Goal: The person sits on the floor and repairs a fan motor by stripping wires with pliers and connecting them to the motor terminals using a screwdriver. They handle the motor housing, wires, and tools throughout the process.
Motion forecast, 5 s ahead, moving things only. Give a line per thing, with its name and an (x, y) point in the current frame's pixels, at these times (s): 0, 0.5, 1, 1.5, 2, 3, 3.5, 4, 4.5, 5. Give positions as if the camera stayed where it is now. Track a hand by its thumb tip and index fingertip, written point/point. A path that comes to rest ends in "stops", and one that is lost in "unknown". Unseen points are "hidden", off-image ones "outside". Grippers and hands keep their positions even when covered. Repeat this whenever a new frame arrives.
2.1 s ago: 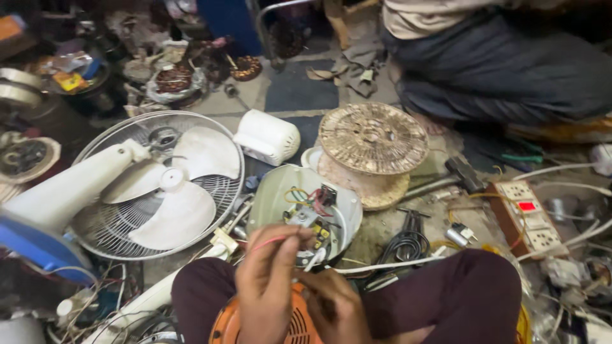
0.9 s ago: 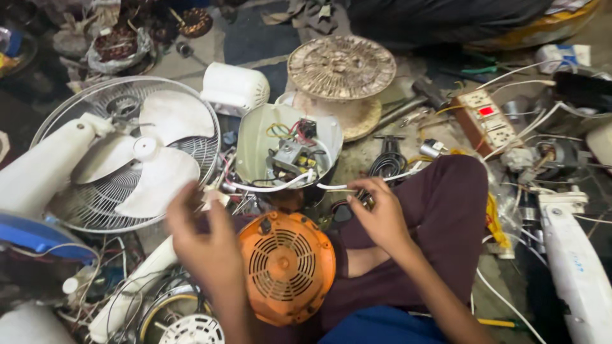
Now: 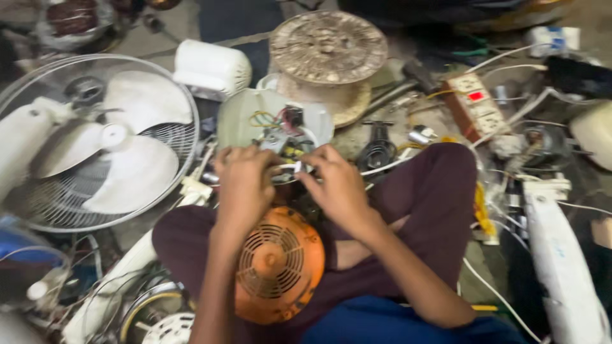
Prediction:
white power cord: (304, 167) (297, 176) (293, 170) (297, 170) (304, 173) (299, 179) (302, 172) (295, 174) (313, 165) (318, 153)
small yellow-handled screwdriver: (328, 187) (318, 182) (319, 171) (319, 170) (321, 179) (318, 175) (322, 172) hidden hidden hidden
left hand: (266, 172)/(274, 161) (276, 176)/(280, 171) (276, 169)/(280, 159) (267, 169)/(272, 162) (294, 165)/(294, 157) (301, 172)/(286, 171) (297, 170)/(294, 158) (286, 172)/(291, 163) (287, 171)/(292, 162) (290, 165)/(298, 148)
right hand: (295, 176)/(299, 162) (299, 181)/(301, 167) (294, 169)/(295, 160) (298, 176)/(303, 164) (304, 173)/(308, 165) (299, 173)/(302, 169) (302, 169)/(303, 165) (293, 184)/(297, 168) (324, 139)/(324, 148) (331, 108)/(329, 112)

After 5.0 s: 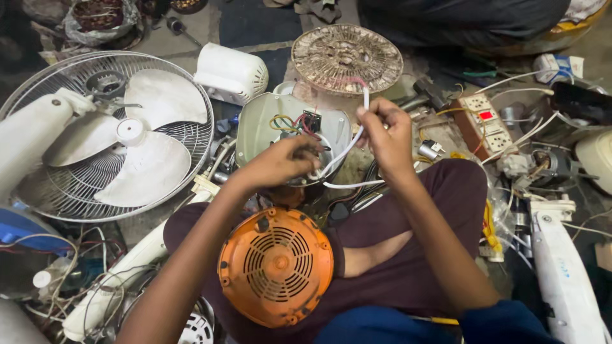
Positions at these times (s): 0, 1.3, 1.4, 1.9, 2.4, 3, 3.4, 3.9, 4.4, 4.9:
white power cord: (342, 156) (310, 161) (313, 157) (313, 164) (318, 170) (333, 196) (353, 216) (547, 218) (523, 134) (514, 140)
black power cord with plug: (368, 186) (368, 186) (368, 186) (368, 186) (368, 186) (368, 186) (368, 186) (368, 186) (368, 186) (381, 169)
open black motor housing: (294, 137) (294, 137) (294, 137) (294, 137) (297, 147) (289, 143) (290, 145) (284, 145) (281, 137) (293, 143)
small yellow-handled screwdriver: hidden hidden hidden hidden hidden hidden hidden (549, 256) (475, 210) (418, 176)
left hand: (314, 166)/(322, 150) (294, 134)/(287, 128) (299, 131)/(288, 130) (286, 129)/(271, 128) (264, 163)/(239, 102) (248, 120)/(237, 117) (248, 122)/(237, 118) (248, 120)/(235, 117) (240, 108)/(235, 112) (181, 218)/(172, 209)
right hand: (359, 113)/(356, 117) (342, 198)/(341, 199) (343, 198)/(343, 198) (349, 209)/(348, 210) (356, 207)/(354, 206) (363, 220)/(361, 218) (395, 246)/(392, 243) outside/(601, 247) outside (374, 188)/(367, 179)

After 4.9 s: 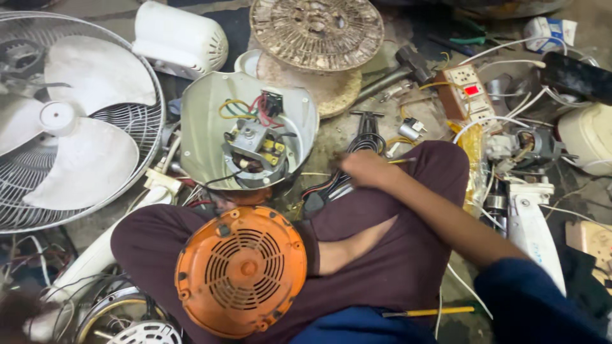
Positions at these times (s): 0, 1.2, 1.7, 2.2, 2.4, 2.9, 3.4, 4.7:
black power cord with plug: (356, 161) (406, 282) (384, 287) (405, 322) (399, 330) (403, 325) (400, 295) (391, 297)
small yellow-handled screwdriver: (397, 161) hidden (460, 252) (448, 247) (443, 245) (461, 253) (480, 261) (445, 336)
left hand: (107, 257)/(96, 245) (348, 306)/(352, 297) (354, 301)/(349, 315) (348, 330)/(350, 310) (337, 326)/(350, 313) outside/(351, 341) (348, 333)/(338, 325) (289, 276)/(297, 273)
right hand: (352, 177)/(344, 168) (399, 290)/(374, 268) (392, 293)/(363, 273) (421, 307)/(389, 279) (411, 308)/(380, 280) (410, 312)/(383, 285) (404, 304)/(377, 278) (403, 280)/(389, 277)

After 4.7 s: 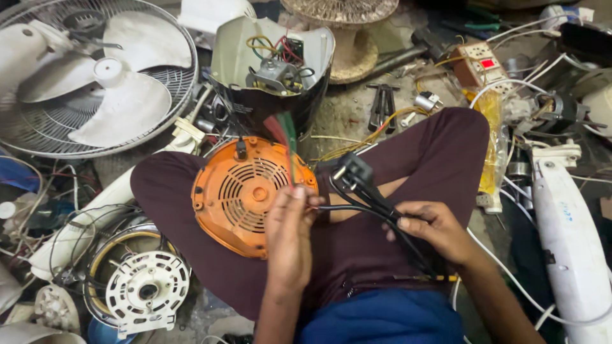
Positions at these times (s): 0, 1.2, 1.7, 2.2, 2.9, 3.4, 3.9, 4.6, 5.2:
black power cord with plug: (387, 212) (392, 222) (398, 210) (406, 202) (385, 227) (372, 204) (368, 218) (385, 215) (382, 218)
left hand: (295, 193)/(303, 192) (379, 217)/(376, 203) (396, 228)/(384, 219) (398, 227)/(387, 216) (360, 226)/(359, 210) (355, 216)/(359, 206) (356, 226)/(356, 218) (370, 233)/(366, 215) (367, 226)/(363, 213)
right hand: (403, 224)/(390, 225) (387, 223)/(377, 202) (404, 225)/(383, 202) (403, 222)/(390, 194) (392, 227)/(374, 212) (375, 223)/(365, 204) (369, 225)/(358, 211) (386, 221)/(371, 205) (386, 221)/(370, 207)

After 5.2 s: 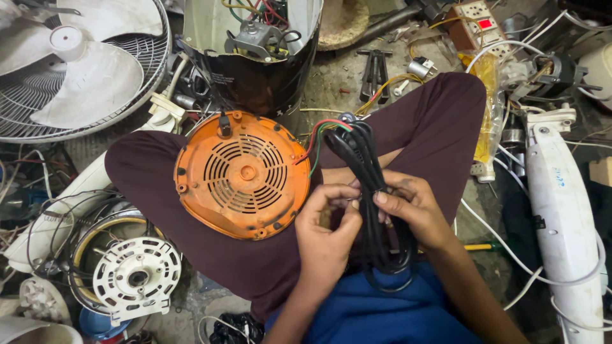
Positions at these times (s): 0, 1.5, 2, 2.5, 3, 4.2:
black power cord with plug: (373, 196) (368, 206) (376, 211) (392, 196) (378, 197) (478, 146)
left hand: (357, 205)/(352, 191) (352, 206)/(347, 196) (366, 238)/(369, 223) (368, 213)/(366, 196) (361, 207)/(359, 197) (173, 205)/(162, 205)
right hand: (377, 198)/(360, 184) (372, 206)/(356, 193) (385, 198)/(357, 196) (403, 194)/(375, 183) (383, 206)/(364, 185) (514, 143)/(494, 166)

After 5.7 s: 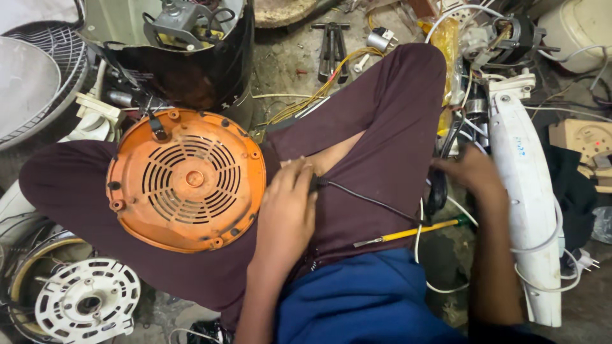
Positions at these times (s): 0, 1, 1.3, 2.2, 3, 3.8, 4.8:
black power cord with plug: (435, 191) (316, 191) (306, 200) (293, 200) (304, 191) (319, 199) (362, 216)
small yellow-handled screwdriver: hidden hidden hidden hidden (327, 182) hidden (337, 234)
left hand: (313, 191)/(308, 160) (257, 189)/(273, 196) (306, 252)/(325, 242) (220, 204)/(256, 198) (255, 201)/(278, 190) (275, 200)/(275, 192) (315, 204)/(308, 197)
right hand: (437, 163)/(457, 154) (344, 170)/(342, 158) (319, 201)/(316, 138) (298, 178)/(291, 157) (303, 137)/(306, 133) (295, 174)/(293, 164) (320, 177)/(317, 177)

